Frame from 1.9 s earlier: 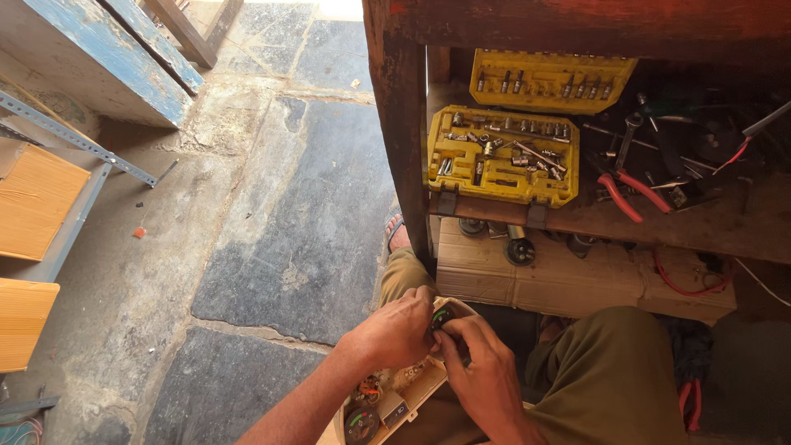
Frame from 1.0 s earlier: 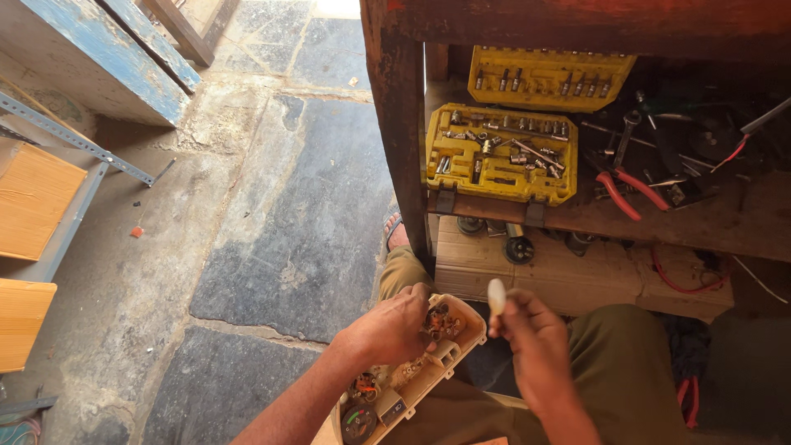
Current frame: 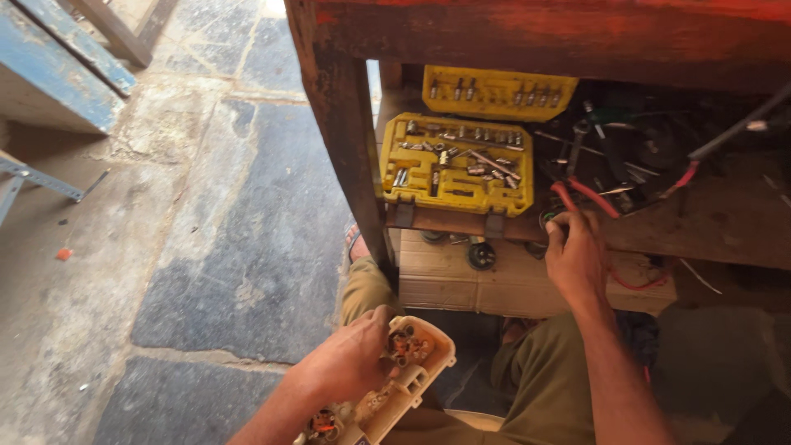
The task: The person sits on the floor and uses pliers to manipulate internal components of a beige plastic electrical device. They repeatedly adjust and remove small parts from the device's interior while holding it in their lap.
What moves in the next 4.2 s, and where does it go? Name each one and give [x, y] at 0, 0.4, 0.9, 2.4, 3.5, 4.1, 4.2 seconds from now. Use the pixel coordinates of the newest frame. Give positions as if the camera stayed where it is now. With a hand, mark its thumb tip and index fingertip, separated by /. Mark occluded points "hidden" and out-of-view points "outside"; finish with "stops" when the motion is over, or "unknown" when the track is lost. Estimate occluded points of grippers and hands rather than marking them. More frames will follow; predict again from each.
red-handled pliers: [571, 188] [571, 188] [571, 188] [571, 188] [571, 184] [625, 183] [669, 214]
left hand: [395, 372]/[382, 334] [404, 376]/[391, 331] [404, 367]/[402, 325] [398, 361]/[409, 326] [408, 363]/[405, 333] stops
right hand: [551, 224]/[557, 222] [541, 224]/[548, 223] [564, 220]/[564, 216] [432, 363]/[435, 337] [571, 209]/[599, 180] [626, 191]/[632, 178] [675, 228]/[647, 201]

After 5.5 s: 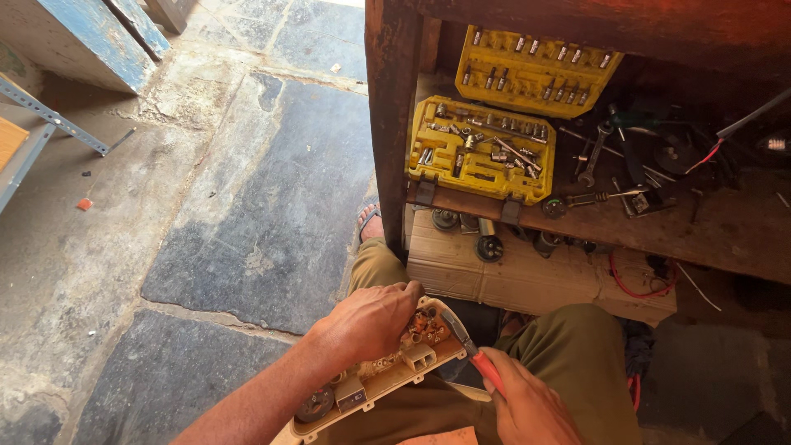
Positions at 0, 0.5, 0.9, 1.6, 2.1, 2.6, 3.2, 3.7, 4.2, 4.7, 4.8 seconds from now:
red-handled pliers: [476, 355] [473, 355] [474, 355] [462, 355] [474, 354] [471, 353] [465, 351] [471, 355] [476, 373] [526, 338] [506, 346]
right hand: [491, 383]/[485, 341] [489, 385]/[477, 340] [491, 380]/[477, 341] [475, 377]/[476, 346] [480, 376]/[478, 350] [493, 383]/[478, 339] [481, 377]/[479, 326] [479, 380]/[478, 340] [485, 395]/[481, 367] [488, 355]/[495, 333] [469, 346]/[481, 339]

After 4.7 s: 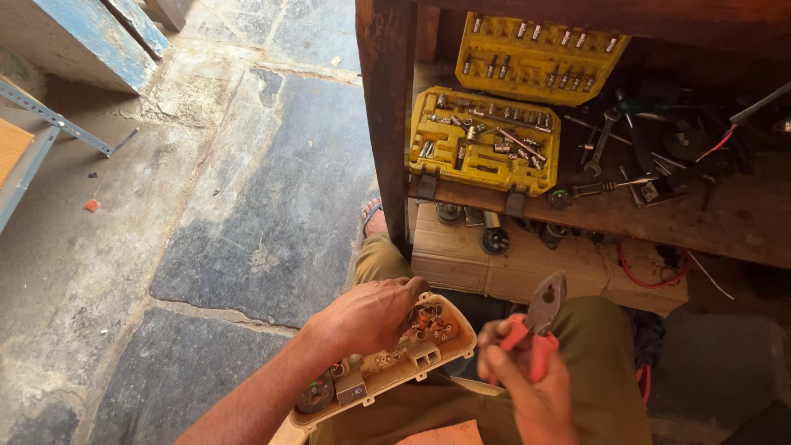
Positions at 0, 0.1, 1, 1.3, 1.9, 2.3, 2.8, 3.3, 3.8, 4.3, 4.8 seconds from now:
beige plastic instrument cluster housing: [381, 360] [380, 359] [382, 364] [379, 363] [381, 362] [377, 360] [371, 341] [377, 350] stops
red-handled pliers: [531, 333] [511, 340] [515, 327] [507, 322] [504, 324] [470, 323] [472, 324] [478, 328] stops
left hand: [406, 322]/[410, 298] [409, 324]/[412, 296] [395, 324]/[401, 295] [398, 321]/[396, 297] [386, 328]/[414, 279] [404, 321]/[412, 281] [400, 342]/[390, 324] [410, 342]/[418, 326] [406, 339]/[417, 319] [404, 351]/[415, 321] [403, 350]/[411, 323]
right hand: [494, 349]/[501, 327] [475, 340]/[486, 334] [491, 336]/[498, 312] [490, 331]/[490, 297] [481, 327]/[487, 312] [450, 333]/[460, 309] [449, 338]/[456, 314] [457, 339]/[461, 320] [460, 335]/[459, 324] stops

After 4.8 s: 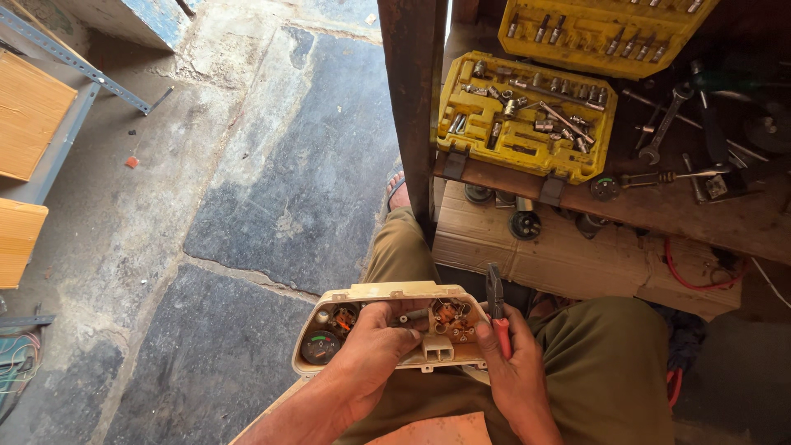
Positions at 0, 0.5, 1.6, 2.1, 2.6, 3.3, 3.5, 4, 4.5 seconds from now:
red-handled pliers: [499, 321] [499, 319] [496, 321] [529, 312] [696, 215] stops
left hand: [417, 334]/[427, 307] [416, 334]/[423, 305] [371, 284]/[331, 233] [361, 283]/[348, 275] [372, 283]/[367, 262] [370, 280]/[360, 267] [368, 282]/[356, 268] [371, 282]/[361, 266] [376, 288]/[373, 270]
right hand: [479, 323]/[480, 311] [480, 322]/[480, 310] [476, 324]/[477, 313] [517, 308]/[511, 303] [663, 198]/[684, 206] [652, 225]/[702, 211] [563, 287]/[560, 277] [463, 323]/[470, 301] [477, 318]/[470, 296]

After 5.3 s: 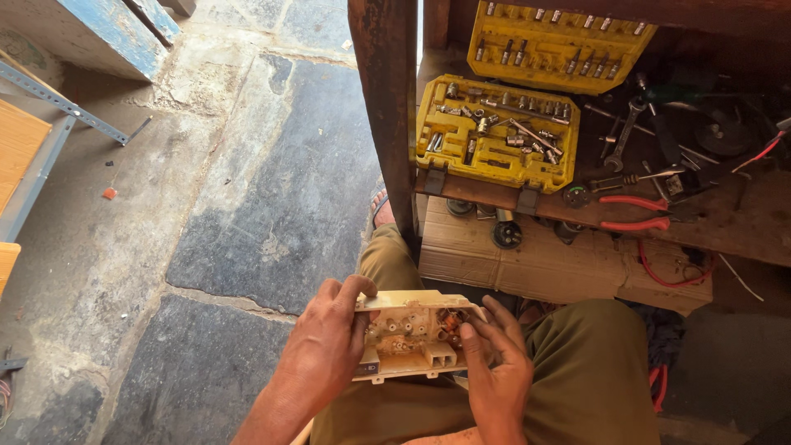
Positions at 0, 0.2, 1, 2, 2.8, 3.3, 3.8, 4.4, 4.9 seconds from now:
left hand: [363, 312]/[367, 291] [365, 312]/[371, 287] [435, 350]/[437, 310] [405, 362]/[441, 310] [407, 367]/[444, 312] [408, 312]/[394, 263] [419, 320]/[394, 301] [418, 328]/[381, 302] [416, 330]/[379, 305]
right hand: [466, 327]/[466, 316] [468, 330]/[474, 328] [472, 326]/[471, 300] [458, 329]/[460, 305] [458, 328]/[461, 305] [462, 326]/[462, 300] [462, 325]/[460, 299] stops

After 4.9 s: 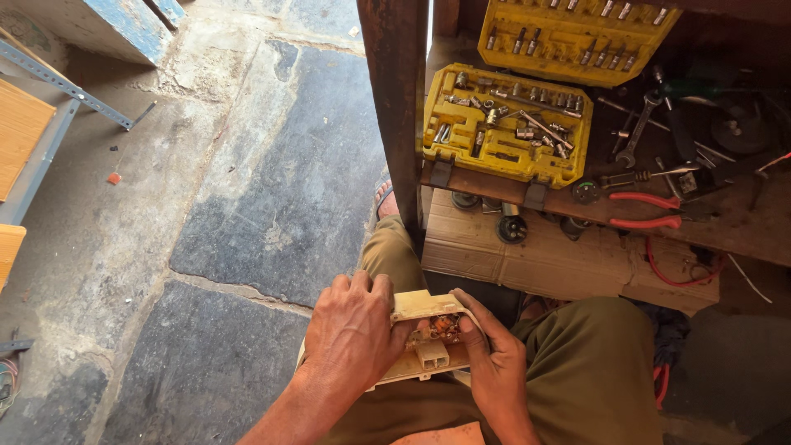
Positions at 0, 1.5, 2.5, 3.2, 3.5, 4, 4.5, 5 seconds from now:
beige plastic instrument cluster housing: [391, 337] [404, 324] [402, 316] [404, 281] [403, 271] [403, 265] [478, 383] [410, 380]
red-handled pliers: [666, 211] [666, 211] [688, 245] outside outside outside hidden outside
left hand: [418, 323]/[381, 298] [417, 320]/[384, 294] [384, 295]/[381, 284] [417, 263]/[405, 249] [445, 266]/[399, 250] [427, 249]/[393, 235] [503, 408]/[474, 315] [452, 391]/[406, 316]
right hand: [463, 320]/[457, 293] [593, 218]/[642, 196] [634, 220]/[669, 200] [586, 279]/[604, 244] [486, 321]/[503, 287] [483, 333]/[492, 309] [679, 373]/[729, 277] [520, 361]/[540, 316]

